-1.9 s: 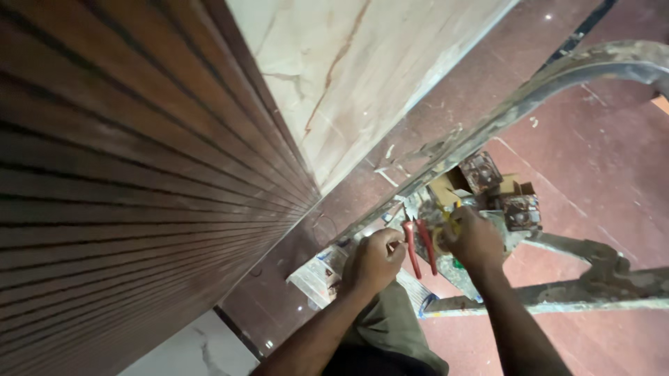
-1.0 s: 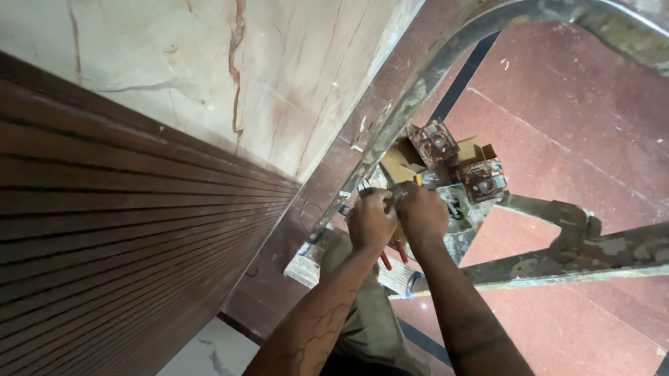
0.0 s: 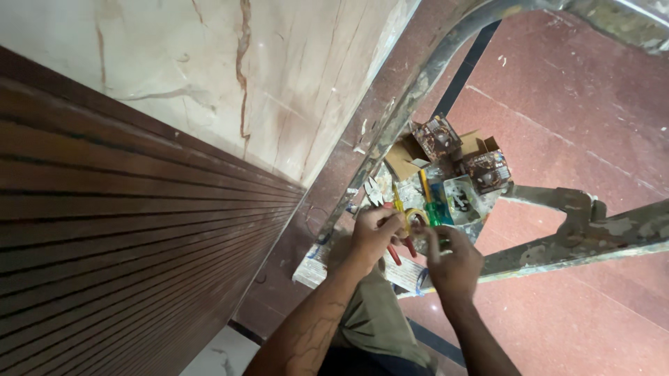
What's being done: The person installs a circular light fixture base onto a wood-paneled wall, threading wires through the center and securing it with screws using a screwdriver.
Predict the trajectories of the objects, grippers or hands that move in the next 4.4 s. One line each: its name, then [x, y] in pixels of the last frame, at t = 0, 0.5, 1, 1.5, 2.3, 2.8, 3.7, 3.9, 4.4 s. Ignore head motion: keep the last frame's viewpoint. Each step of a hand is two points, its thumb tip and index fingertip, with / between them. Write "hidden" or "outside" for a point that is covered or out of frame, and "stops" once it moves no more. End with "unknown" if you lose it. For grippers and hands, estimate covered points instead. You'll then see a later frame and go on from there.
long yellow screwdriver with green handle: [425, 187] [428, 201] [454, 256] [432, 270] [451, 286] [450, 283] [474, 223] [448, 75] hidden
small silver screw: hidden hidden hidden hidden hidden hidden [345, 235] [243, 246] hidden
left hand: [401, 217]/[406, 220] [385, 213]/[391, 214] [385, 208]/[392, 212] [377, 201]/[384, 199] [419, 193]/[422, 190] [413, 194]/[417, 197] [313, 221]/[336, 212] [141, 299]/[208, 250] unknown
right hand: [429, 230]/[435, 228] [428, 251]/[442, 229] [467, 296]/[472, 310] [463, 323]/[460, 299] [468, 338]/[466, 320] [467, 331]/[460, 317] [403, 281]/[415, 278] [298, 244]/[295, 202] unknown

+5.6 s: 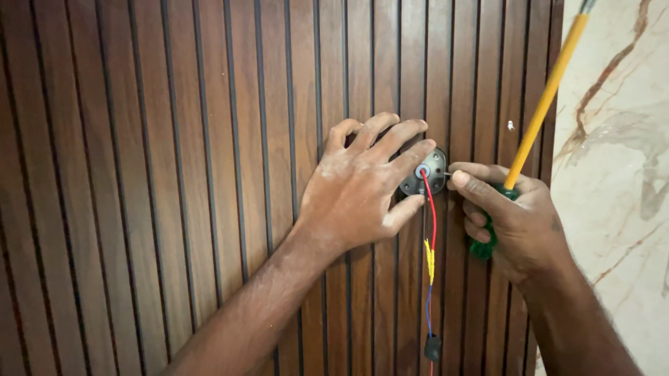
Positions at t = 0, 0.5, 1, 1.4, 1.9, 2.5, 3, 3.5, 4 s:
long yellow screwdriver with green handle: [535, 125] [517, 110] [516, 106] [524, 102] [527, 105] [528, 113] [520, 120] stops
left hand: [419, 202]/[427, 142] [420, 196]/[428, 141] [427, 191]/[431, 136] stops
right hand: [459, 180]/[453, 172] [457, 174]/[450, 169] [456, 170]/[451, 165] [459, 168]/[456, 163] [461, 169]/[458, 165] [461, 167]/[459, 163] [457, 168]/[455, 165] [460, 168]/[457, 166] [464, 167]/[458, 164]

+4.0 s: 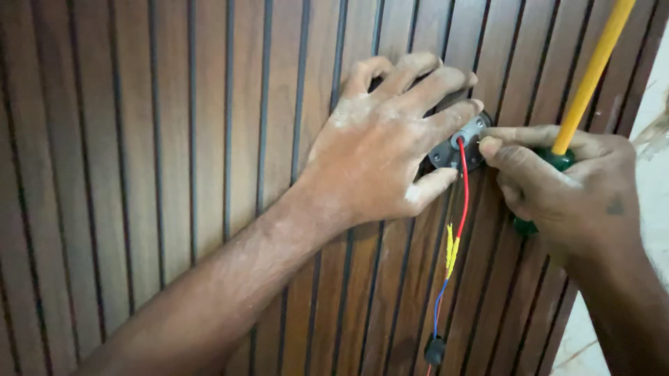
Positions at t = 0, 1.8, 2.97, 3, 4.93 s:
long yellow screwdriver with green handle: [584, 94] outside outside outside hidden
round dark metal fixture base: [460, 139] [476, 129] [475, 124] [475, 124] [506, 113]
small silver screw: [479, 142] hidden [502, 132] [502, 132] hidden
left hand: [452, 170]/[469, 104] [508, 146]/[498, 129] [504, 143]/[493, 128] [504, 142]/[493, 128] [535, 121]/[529, 116]
right hand: [496, 144]/[488, 141] outside outside outside unknown

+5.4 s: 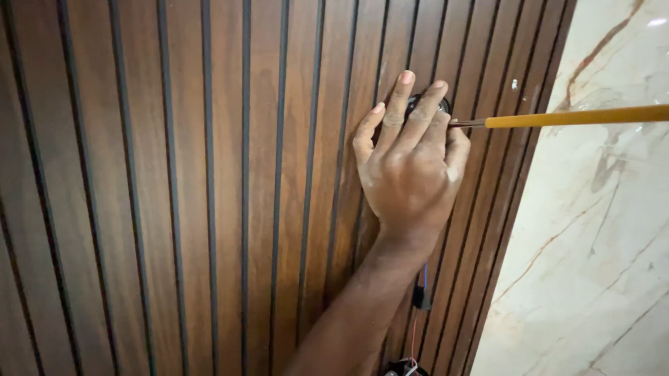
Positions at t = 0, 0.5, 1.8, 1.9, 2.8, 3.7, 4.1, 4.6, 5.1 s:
long yellow screwdriver with green handle: hidden hidden [527, 103] [522, 101] [499, 90] [475, 81] [469, 80] [499, 78] [468, 87]
round dark metal fixture base: [426, 116] [412, 118] [393, 108] [392, 108] [386, 105] stops
left hand: [444, 121]/[442, 117] [436, 124]/[430, 119] [417, 110]/[408, 105] [416, 110]/[407, 104] [412, 109]/[399, 96] [377, 136]/[386, 90] [378, 134]/[387, 91] [372, 136]/[381, 89] [374, 134]/[381, 88]

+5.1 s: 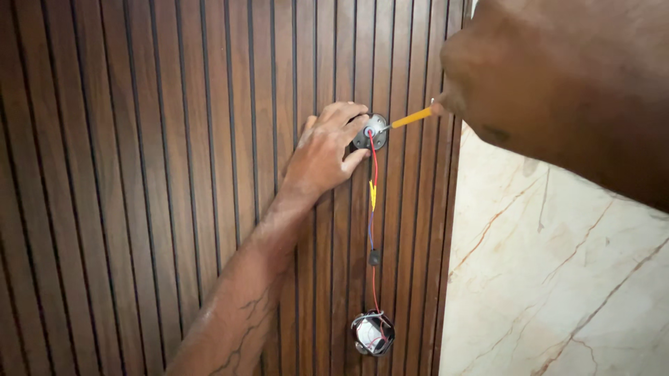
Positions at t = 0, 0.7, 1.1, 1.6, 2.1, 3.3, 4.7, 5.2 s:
long yellow screwdriver with green handle: [421, 115] [426, 112] [429, 114] [437, 107] [427, 112] [433, 107] [456, 104] [469, 100]
round dark metal fixture base: [370, 132] [371, 131] [369, 132] [370, 131] [372, 130] [375, 130] [379, 127] [382, 126]
left hand: [364, 156]/[366, 119] [368, 155]/[371, 109] [365, 157]/[367, 111] [366, 155]/[369, 111] [367, 154]/[370, 109] [371, 154]/[374, 108] stops
right hand: [497, 107]/[541, 104] [487, 119]/[550, 107] [473, 110]/[535, 101] [472, 115]/[515, 97] [467, 104]/[510, 92] [469, 107]/[513, 87] [495, 117]/[544, 93] [515, 112]/[539, 80]

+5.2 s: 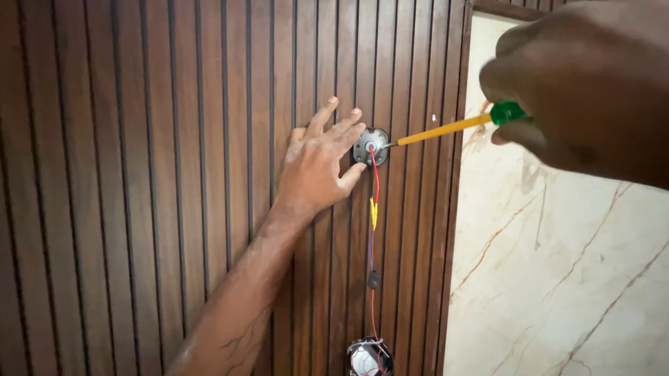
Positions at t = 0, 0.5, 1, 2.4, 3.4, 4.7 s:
long yellow screwdriver with green handle: [454, 127] [457, 133] [454, 127] outside outside outside
left hand: [359, 169]/[360, 126] [359, 170]/[361, 128] [359, 167]/[362, 124] outside outside [355, 341]/[364, 345]
right hand: [497, 140]/[518, 111] [500, 151]/[516, 115] [488, 149]/[508, 113] outside outside outside

